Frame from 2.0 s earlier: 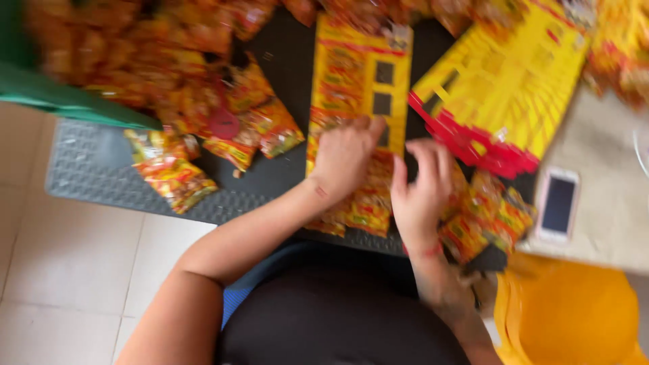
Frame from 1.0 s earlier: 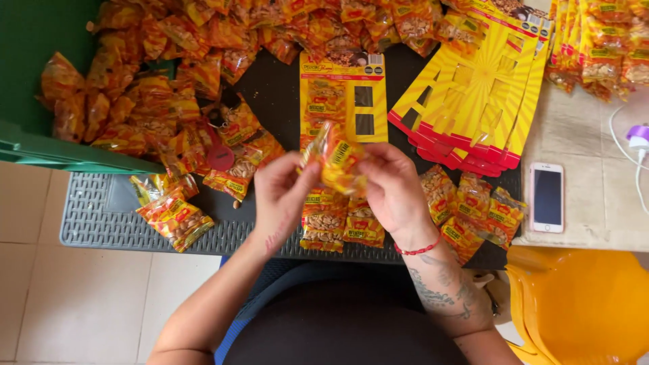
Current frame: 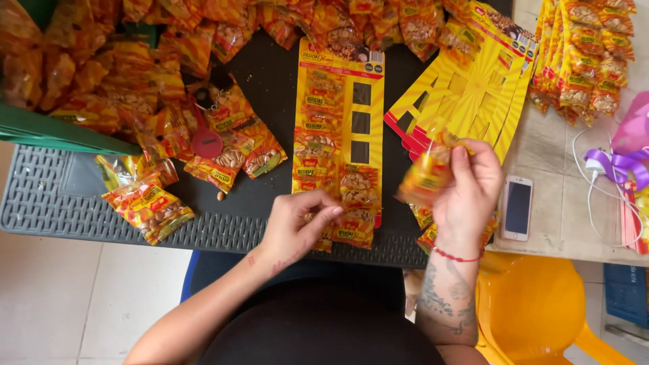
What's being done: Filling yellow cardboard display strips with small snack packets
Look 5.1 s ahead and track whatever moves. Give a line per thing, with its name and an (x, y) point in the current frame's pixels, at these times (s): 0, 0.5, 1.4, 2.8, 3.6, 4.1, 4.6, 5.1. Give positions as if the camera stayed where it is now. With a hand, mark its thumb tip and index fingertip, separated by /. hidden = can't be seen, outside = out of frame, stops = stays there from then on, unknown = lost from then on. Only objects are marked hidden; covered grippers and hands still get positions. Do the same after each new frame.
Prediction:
yellow cardboard display strip: (339, 140) (339, 140) (339, 140) (339, 140) (339, 140) (339, 140) (338, 145) (323, 161)
orange snack packet: (428, 170) (353, 155) hidden hidden hidden (369, 137) stops
orange snack packet: hidden hidden (321, 140) (371, 131) (385, 115) stops
orange snack packet: hidden hidden hidden hidden (350, 153) (365, 78) (370, 96) (370, 96)
left hand: (345, 208)/(342, 218) (211, 86)/(195, 39) (290, 131)/(294, 135) (229, 48)/(211, 7) (332, 145)/(332, 157) (341, 69)/(341, 72) (334, 63)/(309, 40) (309, 99)/(293, 78)
right hand: (460, 149)/(461, 148) (358, 155)/(365, 132) (364, 155)/(345, 125) (325, 156)/(347, 116) (339, 173)/(349, 133) (382, 70)/(378, 65) (357, 131)/(395, 110) (331, 200)/(362, 162)

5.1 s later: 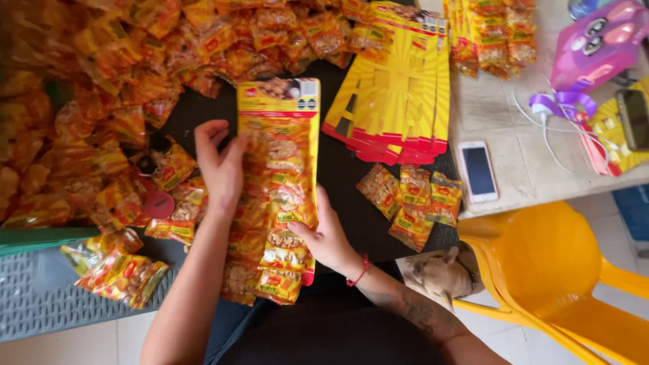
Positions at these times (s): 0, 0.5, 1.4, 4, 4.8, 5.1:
yellow cardboard display strip: (276, 188) (551, 8) (393, 96) stops
yellow cardboard display strip: (401, 83) (401, 83) (394, 81) (278, 174) stops
orange snack packet: hidden hidden hidden (242, 137) (288, 232) (295, 248)
left hand: (242, 138)/(222, 125) (283, 184)/(282, 172) (386, 68)/(375, 21) (233, 128)/(224, 125) (289, 277)/(254, 241) (287, 274)/(275, 252)
right hand: (289, 222)/(308, 178) (574, 25)/outside (413, 8)/(440, 1) (426, 361)/outside (310, 230)/(327, 218) (317, 231)/(325, 228)

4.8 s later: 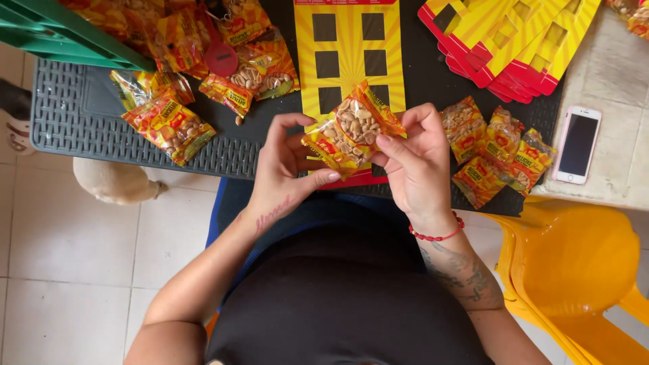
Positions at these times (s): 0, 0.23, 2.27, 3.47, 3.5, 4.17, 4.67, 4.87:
orange snack packet: (353, 130) (354, 151) (336, 153) hidden hidden (337, 165) stops
orange snack packet: hidden hidden hidden (347, 133) (347, 139) (326, 113) stops
orange snack packet: hidden hidden hidden hidden hidden hidden (333, 37) (334, 85)
left hand: (342, 176)/(313, 127) (342, 173)/(332, 147) outside (362, 147)/(351, 116) (355, 140)/(347, 119) outside (322, 50)/(322, 59) (350, 101)/(313, 37)
right hand: (383, 133)/(405, 126) (386, 138)/(396, 138) (341, 167)/(340, 137) (358, 126)/(352, 127) (355, 127)/(352, 118) (312, 159)/(321, 109) (368, 50)/(347, 32) (349, 67)/(352, 59)

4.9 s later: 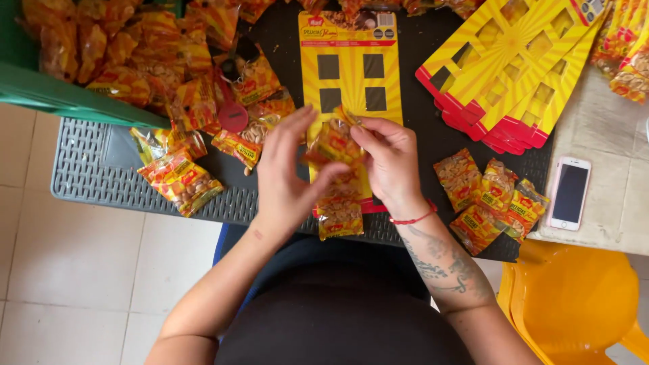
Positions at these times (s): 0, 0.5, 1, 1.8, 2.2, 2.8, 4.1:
orange snack packet: (335, 144) (330, 142) (324, 141) (330, 159) (332, 167) stops
orange snack packet: hidden hidden hidden (334, 139) (331, 125) stops
left hand: (350, 166)/(316, 112) (324, 176)/(308, 149) (283, 44)/outside (337, 159)/(330, 158) (330, 96)/(302, 87) unknown
right hand: (348, 128)/(351, 121) (327, 116)/(329, 107) (300, 173)/(312, 117) (342, 177)/(353, 130) (342, 89)/(342, 80) (327, 105)/(333, 75) (311, 79)/(319, 36)

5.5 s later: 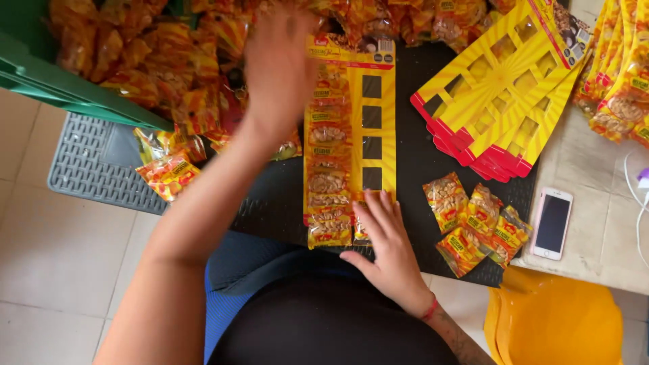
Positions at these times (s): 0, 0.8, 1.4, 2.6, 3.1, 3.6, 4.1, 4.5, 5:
orange snack packet: hidden (382, 205) (370, 186) (379, 192) stops
orange snack packet: hidden hidden hidden (389, 169) (395, 172) (395, 186) (366, 210) (372, 150) (384, 149)
left hand: (307, 82)/(317, 54) (375, 214)/(368, 186) (290, 27)/outside (364, 158)/(361, 155) (366, 156)/(365, 163) (376, 189)/(370, 172) (371, 179)/(373, 189) (368, 121)/(373, 109) (338, 45)/(347, 43)
right hand: (342, 248)/(358, 201) (383, 204)/(387, 187) (339, 203)/(365, 152) (411, 179)/(420, 173) (422, 178)/(419, 177) (432, 196)/(430, 208) (375, 226)/(392, 183) (386, 149)/(402, 132) (374, 161)/(398, 118)

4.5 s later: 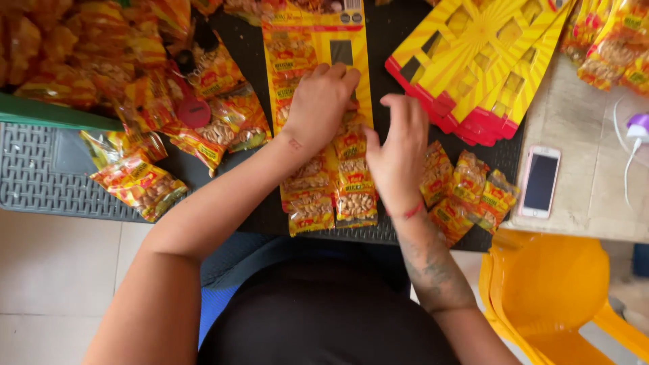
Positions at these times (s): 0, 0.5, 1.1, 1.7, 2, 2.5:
orange snack packet: hidden (303, 51) (337, 188) (347, 105) (345, 102) (347, 97)
left hand: (343, 99)/(346, 85) (293, 19)/(303, 15) (374, 167)/(359, 118) outside outside outside
right hand: (363, 130)/(377, 110) (346, 148)/(369, 97) (334, 170)/(351, 152) (303, 127)/(323, 80) (323, 118)/(337, 89) (369, 99)/(352, 87)

